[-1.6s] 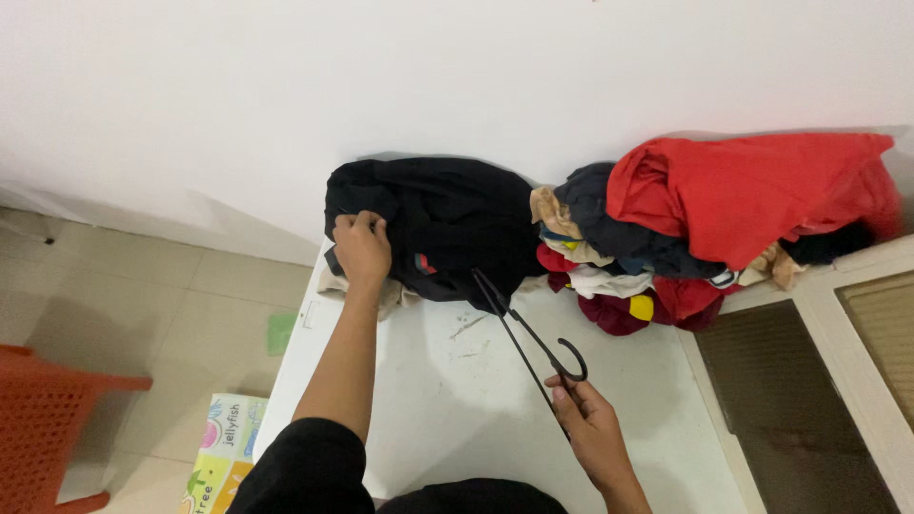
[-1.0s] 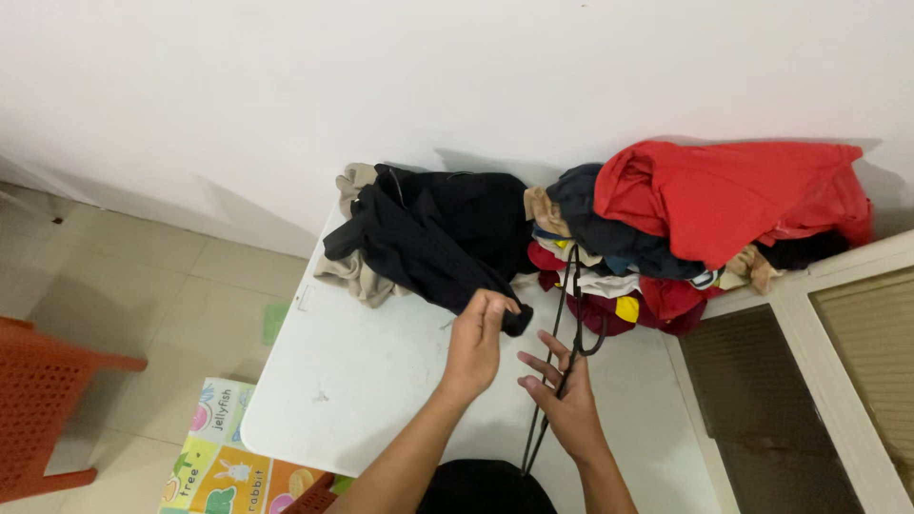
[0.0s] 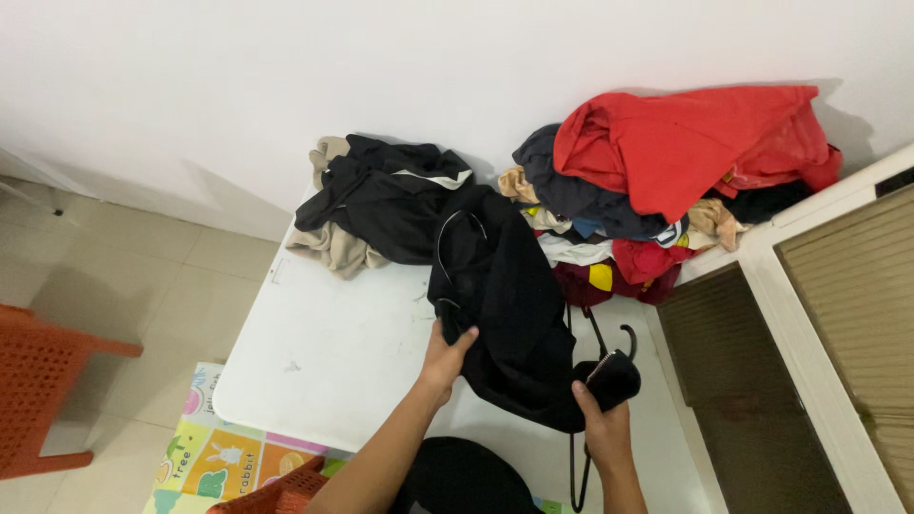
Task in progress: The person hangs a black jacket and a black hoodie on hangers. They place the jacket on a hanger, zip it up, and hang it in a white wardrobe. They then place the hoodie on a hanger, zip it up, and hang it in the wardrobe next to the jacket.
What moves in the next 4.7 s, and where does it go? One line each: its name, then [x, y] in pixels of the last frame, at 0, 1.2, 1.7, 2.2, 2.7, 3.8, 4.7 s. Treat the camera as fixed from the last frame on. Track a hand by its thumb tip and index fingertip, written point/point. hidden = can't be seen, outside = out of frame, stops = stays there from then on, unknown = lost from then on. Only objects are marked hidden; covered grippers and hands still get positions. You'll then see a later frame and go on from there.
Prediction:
black zip-up jacket: [507, 307] [448, 305] [414, 309] [415, 292] [435, 321] [399, 362] [532, 368]
black plastic hanger: [590, 374] [573, 373] [566, 391] [555, 378] [567, 326] [533, 308] [690, 358]
left hand: [468, 326]/[450, 308] [417, 392]/[433, 362] [393, 366]/[375, 329] [384, 328]/[384, 308] [377, 343]/[371, 348] [195, 396]/[199, 389] [436, 282]/[438, 272]
right hand: [577, 383]/[578, 384] [556, 369]/[562, 373] [550, 381]/[557, 388] [540, 374]/[549, 380] [533, 326]/[551, 313] [519, 292]/[532, 295] [653, 363]/[678, 338]

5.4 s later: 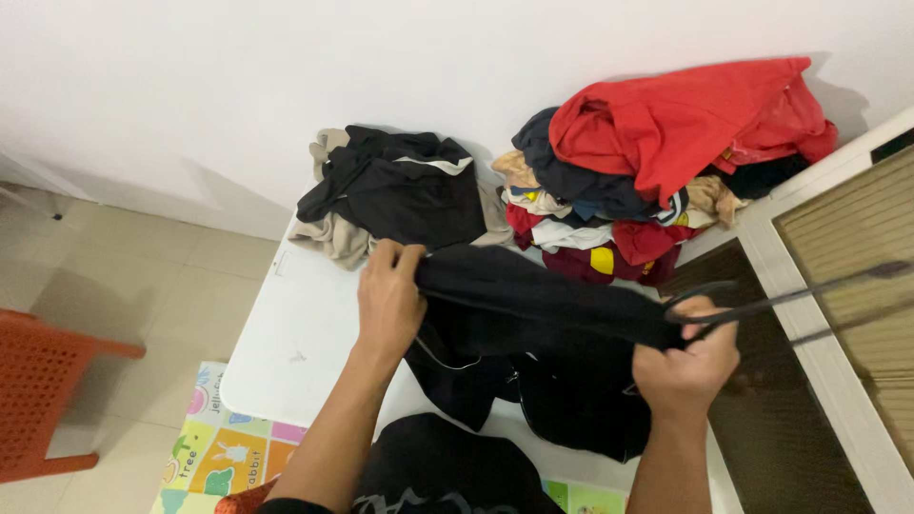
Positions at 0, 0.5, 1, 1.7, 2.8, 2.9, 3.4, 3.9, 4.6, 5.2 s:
black zip-up jacket: [536, 328] [574, 344] [536, 340] [535, 354] [504, 346] [502, 345] [495, 354] [499, 343] [506, 332] [513, 324]
black plastic hanger: [728, 326] [863, 315] [697, 269] [658, 292] [534, 341] [512, 346] [506, 334] [492, 301] [479, 303] [479, 296]
left hand: [409, 282]/[421, 249] [355, 290]/[371, 268] [371, 307]/[387, 271] [473, 349]/[479, 330] [476, 283]/[475, 266] [484, 297]/[486, 276] [481, 328]/[477, 291] [438, 281]/[420, 272] [422, 277]/[416, 270] [449, 284]/[430, 279]
right hand: [653, 313]/[679, 324] [768, 302]/[816, 324] [643, 316]/[680, 307] [636, 336]/[654, 313] [549, 351]/[545, 341] [518, 348]/[519, 338] [503, 329]/[502, 315] [614, 321]/[604, 318] [637, 311]/[627, 311] [644, 306]/[637, 304]

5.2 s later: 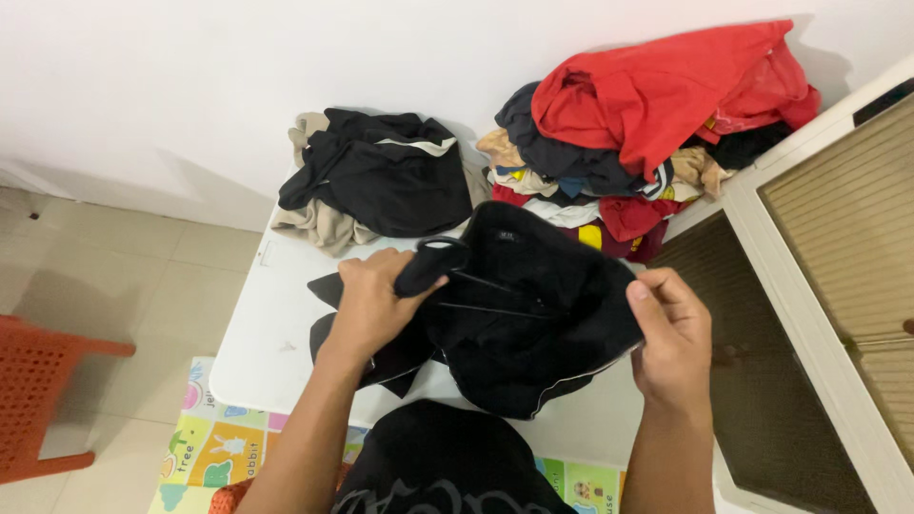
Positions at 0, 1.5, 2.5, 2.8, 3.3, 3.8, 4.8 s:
black zip-up jacket: [507, 314] [497, 320] [641, 204] [657, 215] [646, 216] [646, 222] [523, 287]
black plastic hanger: [471, 288] [547, 271] hidden hidden hidden hidden [697, 269]
left hand: [440, 278]/[420, 275] [454, 272]/[464, 237] [431, 225]/[390, 200] [474, 287]/[457, 261] [496, 411]/[499, 319] [448, 300]/[437, 311] [307, 332]/[319, 343]
right hand: [637, 288]/[630, 286] [597, 292]/[601, 290] [854, 292]/[805, 302] [844, 262]/[804, 279] [815, 257]/[776, 268] [807, 283]/[774, 298] [673, 326]/[654, 328]

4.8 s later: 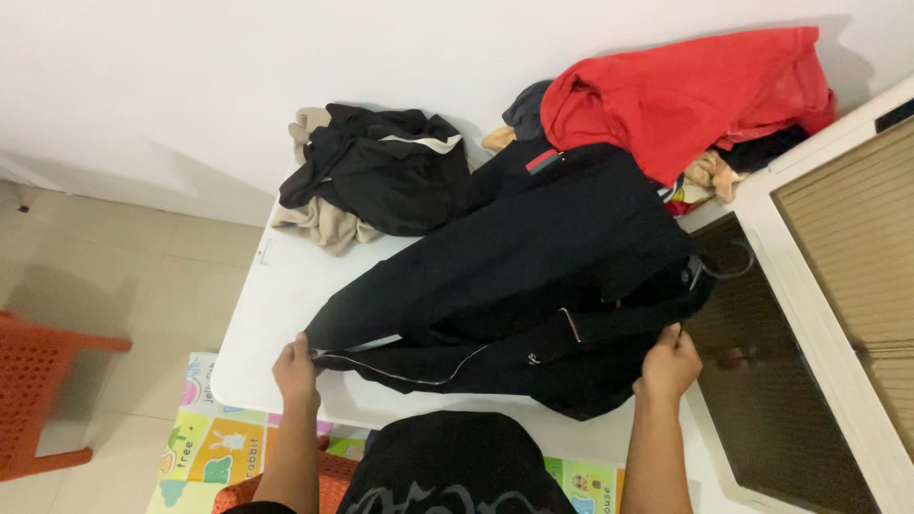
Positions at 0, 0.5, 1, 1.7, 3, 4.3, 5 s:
black zip-up jacket: [521, 286] [503, 298] [495, 299] [495, 301] [485, 299] stops
black plastic hanger: [700, 268] [659, 297] [610, 287] stops
left hand: [300, 334]/[313, 344] [356, 340]/[356, 341] [386, 341]/[388, 332] [389, 343]/[389, 344] [380, 337]/[377, 343] [377, 332]/[373, 347] [378, 330]/[370, 351]
right hand: [673, 324]/[653, 326] [625, 347]/[618, 346] [565, 337]/[595, 320] [395, 345]/[403, 344] [388, 340]/[395, 346] [390, 328]/[401, 340] [381, 335]/[392, 343]

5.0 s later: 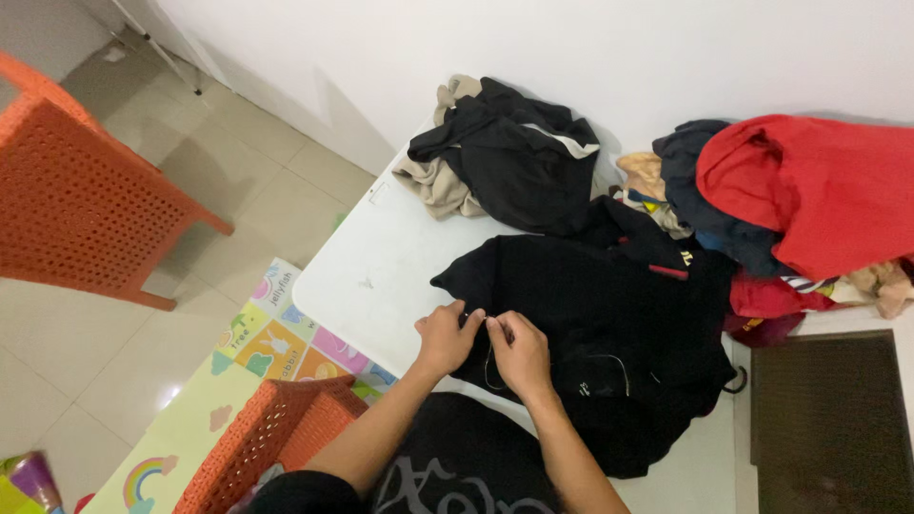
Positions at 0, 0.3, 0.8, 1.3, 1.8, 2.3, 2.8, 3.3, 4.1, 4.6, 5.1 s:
black zip-up jacket: [600, 328] [598, 323] [584, 316] [588, 312] [581, 313] [589, 317] [582, 311] [579, 296] [595, 297] [619, 303] [617, 306]
left hand: [481, 312]/[465, 328] [471, 298]/[458, 308] [418, 271]/[419, 274] [479, 305]/[486, 281] [484, 303]/[487, 298] [522, 329]/[530, 305] [530, 319]/[530, 312] [537, 305]/[546, 289] [563, 320]/[568, 314] [625, 347]/[639, 330] [622, 339]/[621, 334]
right hand: [490, 320]/[494, 331] [507, 307]/[509, 322] [517, 308]/[518, 321] [512, 308]/[514, 319] [522, 314]/[526, 327] [543, 324]/[545, 334] [548, 321]/[553, 333] [596, 320]/[593, 334] [624, 342]/[624, 358] [634, 346]/[635, 357] [666, 359]/[668, 372]

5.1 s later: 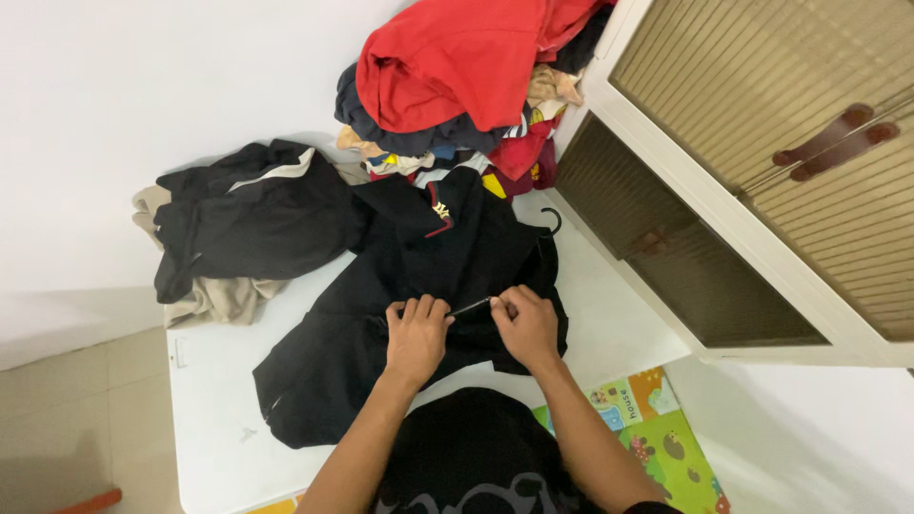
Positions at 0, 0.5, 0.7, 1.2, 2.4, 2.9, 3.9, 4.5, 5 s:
black zip-up jacket: [421, 297] [414, 292] [411, 293] [408, 294] [403, 301] [399, 304] [394, 306] [399, 300] [401, 300]
left hand: [450, 317]/[447, 313] [468, 321]/[463, 300] [463, 314]/[462, 306] [464, 315]/[461, 305] [462, 313]/[456, 311] [459, 312]/[454, 311] [459, 320]/[450, 323] [440, 322]/[431, 322] [483, 300]/[479, 291]
right hand: [492, 301]/[502, 310] [474, 320]/[480, 326] [492, 306]/[493, 304] [502, 289]/[506, 288] [524, 281]/[525, 275] [459, 332]/[469, 313] [475, 312]/[483, 319] [495, 304]/[503, 313] [492, 303]/[499, 309]

